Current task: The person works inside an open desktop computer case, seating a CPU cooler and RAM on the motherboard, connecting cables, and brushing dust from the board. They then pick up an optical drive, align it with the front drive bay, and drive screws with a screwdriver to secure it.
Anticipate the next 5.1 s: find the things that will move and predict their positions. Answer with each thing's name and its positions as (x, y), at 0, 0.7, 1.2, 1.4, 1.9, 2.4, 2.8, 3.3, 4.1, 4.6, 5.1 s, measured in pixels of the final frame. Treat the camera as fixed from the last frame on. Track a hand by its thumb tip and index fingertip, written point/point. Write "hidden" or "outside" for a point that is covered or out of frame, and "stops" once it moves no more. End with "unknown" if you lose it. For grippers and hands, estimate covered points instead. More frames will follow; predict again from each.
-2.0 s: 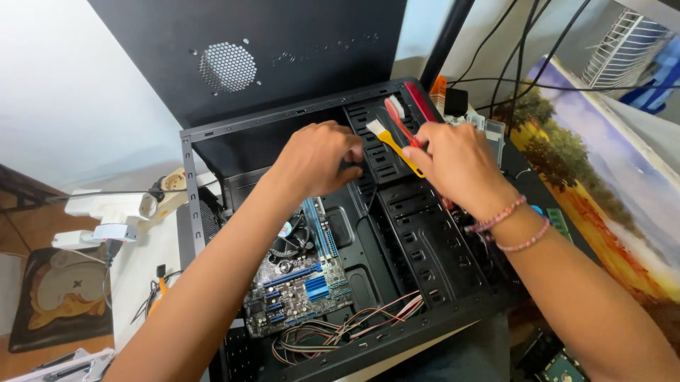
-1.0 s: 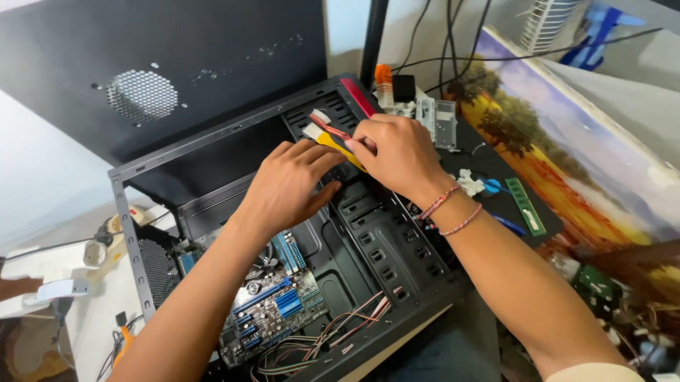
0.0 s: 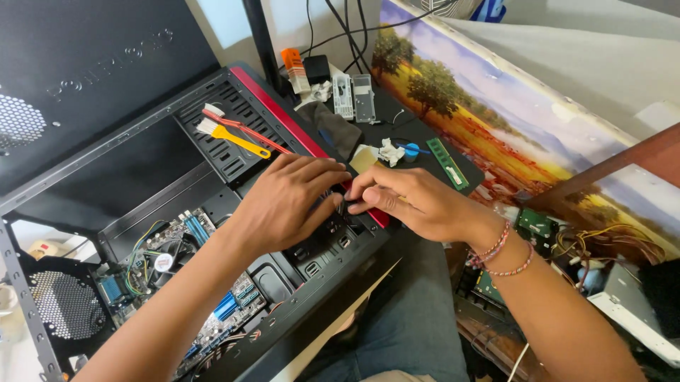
blue-handled screwdriver: hidden hidden hidden hidden hidden (371, 120) (391, 118) (336, 141) (324, 138) (213, 119) (222, 130)
left hand: (336, 201)/(343, 177) (384, 130)/(377, 130) (365, 82)/(357, 95) (354, 71)/(345, 91) (353, 72)/(344, 88) (354, 75)/(345, 89) (347, 73)/(342, 86) (334, 70)/(342, 82) (268, 187)/(260, 153) (243, 206)/(235, 174) (237, 195)/(225, 187)
right hand: (367, 198)/(357, 197) (461, 145)/(457, 137) (432, 129)/(432, 124) (379, 131)/(381, 125) (322, 139)/(316, 120) (369, 110)/(359, 100) (402, 102)/(383, 108) (350, 128)/(333, 121) (318, 153)/(314, 103) (203, 130)/(210, 114) (211, 137)/(223, 127)

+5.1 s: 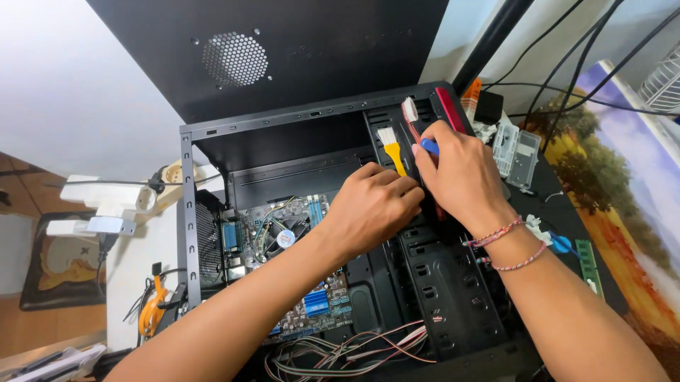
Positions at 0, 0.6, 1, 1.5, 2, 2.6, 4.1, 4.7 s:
blue-handled screwdriver: (429, 146) (403, 157) (386, 165) (352, 203) (345, 217) (411, 193) outside outside
left hand: (415, 211)/(410, 199) (362, 185)/(354, 163) (291, 203)/(286, 185) (298, 191)/(301, 186) (301, 188)/(303, 186) (338, 201)/(329, 192) outside outside
right hand: (416, 148)/(430, 144) (403, 162)/(395, 145) (380, 173)/(374, 150) (357, 206)/(348, 188) (349, 226)/(342, 210) (395, 196)/(402, 182) outside outside

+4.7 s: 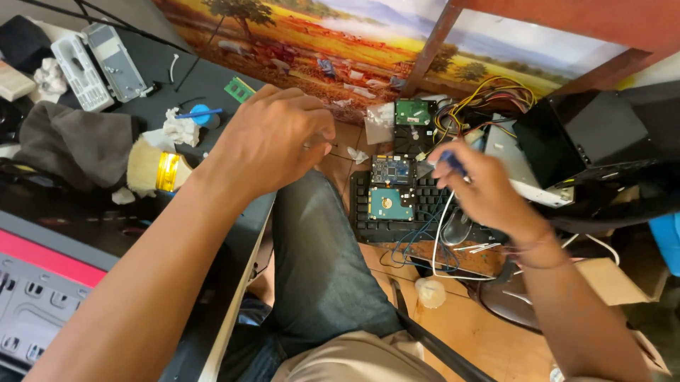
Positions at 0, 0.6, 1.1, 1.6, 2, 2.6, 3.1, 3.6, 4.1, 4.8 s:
blue-handled screwdriver: (455, 164) (421, 176) (400, 183) (387, 174) (332, 181) (164, 187) outside outside (62, 51) (94, 62)
2.5-inch hard drive with teal circuit board: (391, 204) (380, 200) (384, 196) (369, 183) (307, 200) (93, 247) outside outside outside outside
left hand: (326, 146)/(321, 136) (315, 145)/(312, 135) (318, 148)/(315, 139) (319, 142)/(323, 123) (291, 217)/(297, 131) (185, 321)/outside (32, 365)/outside outside outside outside
right hand: (443, 170)/(434, 160) (385, 224)/(383, 182) (382, 218)/(390, 180) (378, 190)/(363, 172) (331, 207)/(306, 182) (142, 234)/(145, 191) outside outside (53, 44)/(54, 36) (84, 50)/(92, 51)

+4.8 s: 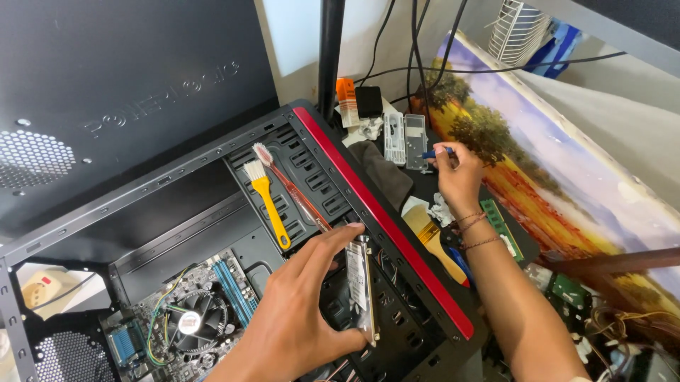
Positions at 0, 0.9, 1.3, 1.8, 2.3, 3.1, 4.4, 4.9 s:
yellow-handled small brush: (268, 204) (268, 204) (268, 204) (268, 204) (268, 204) (268, 204) (244, 184) hidden
red toothbrush: (292, 189) (292, 189) (292, 189) (292, 189) (292, 189) (292, 189) (253, 169) hidden
blue-handled screwdriver: (433, 154) (440, 148) (441, 135) (361, 156) (341, 180) hidden hidden hidden
2.5-inch hard drive with teal circuit board: (361, 286) (356, 284) (346, 278) (307, 305) (306, 318) (259, 287) (160, 244) (142, 262)
left hand: (365, 328)/(359, 225) (356, 331)/(354, 228) (347, 329)/(342, 225) outside/(326, 240) outside/(334, 244) (283, 372)/(276, 218) (216, 309)/(146, 191) (204, 337)/(133, 206)
right hand: (438, 147)/(436, 148) (456, 138)/(449, 140) (477, 107)/(456, 110) (380, 100)/(349, 118) (350, 134)/(328, 151) (282, 46)/(282, 63) (265, 202)/(275, 191) (226, 237)/(245, 216)

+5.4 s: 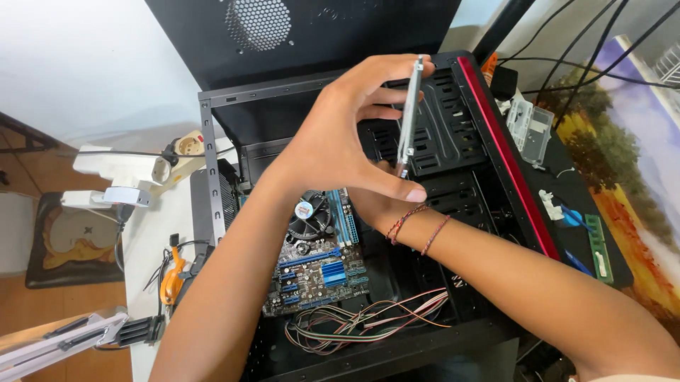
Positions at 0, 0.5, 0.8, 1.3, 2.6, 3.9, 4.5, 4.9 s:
blue-handled screwdriver: hidden hidden hidden (457, 112) (554, 151) (574, 133) (611, 99) (547, 119)
2.5-inch hard drive with teal circuit board: (410, 117) (415, 130) (410, 135) (428, 137) (467, 169) (460, 165) (466, 168) (478, 199)
left hand: (417, 190)/(420, 67) (417, 204)/(423, 83) (413, 201)/(422, 87) (428, 222)/(460, 100) (469, 223)/(488, 125) (475, 216)/(472, 120) (473, 215)/(481, 119) (474, 252)/(504, 158)
right hand: (352, 180)/(352, 169) (342, 200)/(336, 190) (343, 201)/(341, 195) (437, 143)/(420, 135) (540, 151)/(542, 148) (567, 125)/(561, 139) (629, 83)/(595, 98) (561, 103)/(530, 119)

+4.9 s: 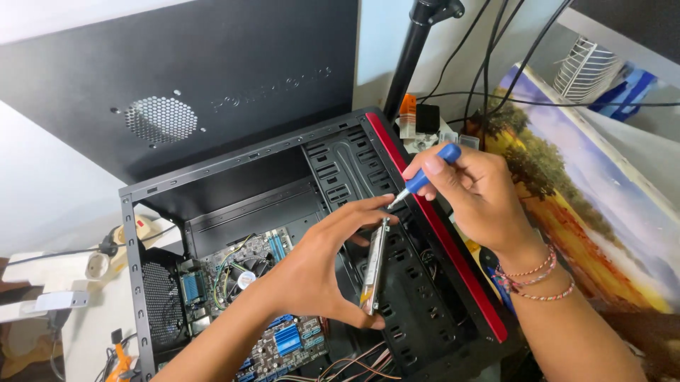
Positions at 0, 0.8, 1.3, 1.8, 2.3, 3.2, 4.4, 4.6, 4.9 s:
blue-handled screwdriver: (424, 176) (422, 168) (405, 200) (391, 156) (365, 128) (362, 160) (364, 181) stops
2.5-inch hard drive with teal circuit board: (376, 265) (374, 271) (368, 266) (347, 242) (319, 205) (311, 194) (291, 199) stops
left hand: (380, 322)/(394, 219) (376, 328)/(394, 219) (369, 324)/(379, 218) (356, 301)/(359, 198) (319, 242)/(322, 160) (318, 220)/(303, 146) (301, 205)/(267, 145) (295, 205)/(278, 179) (295, 204)/(281, 189)
right hand: (428, 163)/(413, 176) (406, 175)/(396, 180) (388, 214)/(378, 208) (375, 169)/(380, 167) (348, 136)/(344, 137) (356, 175)/(343, 174) (323, 201)/(315, 186) (325, 198)/(316, 181) (325, 199)/(316, 181)

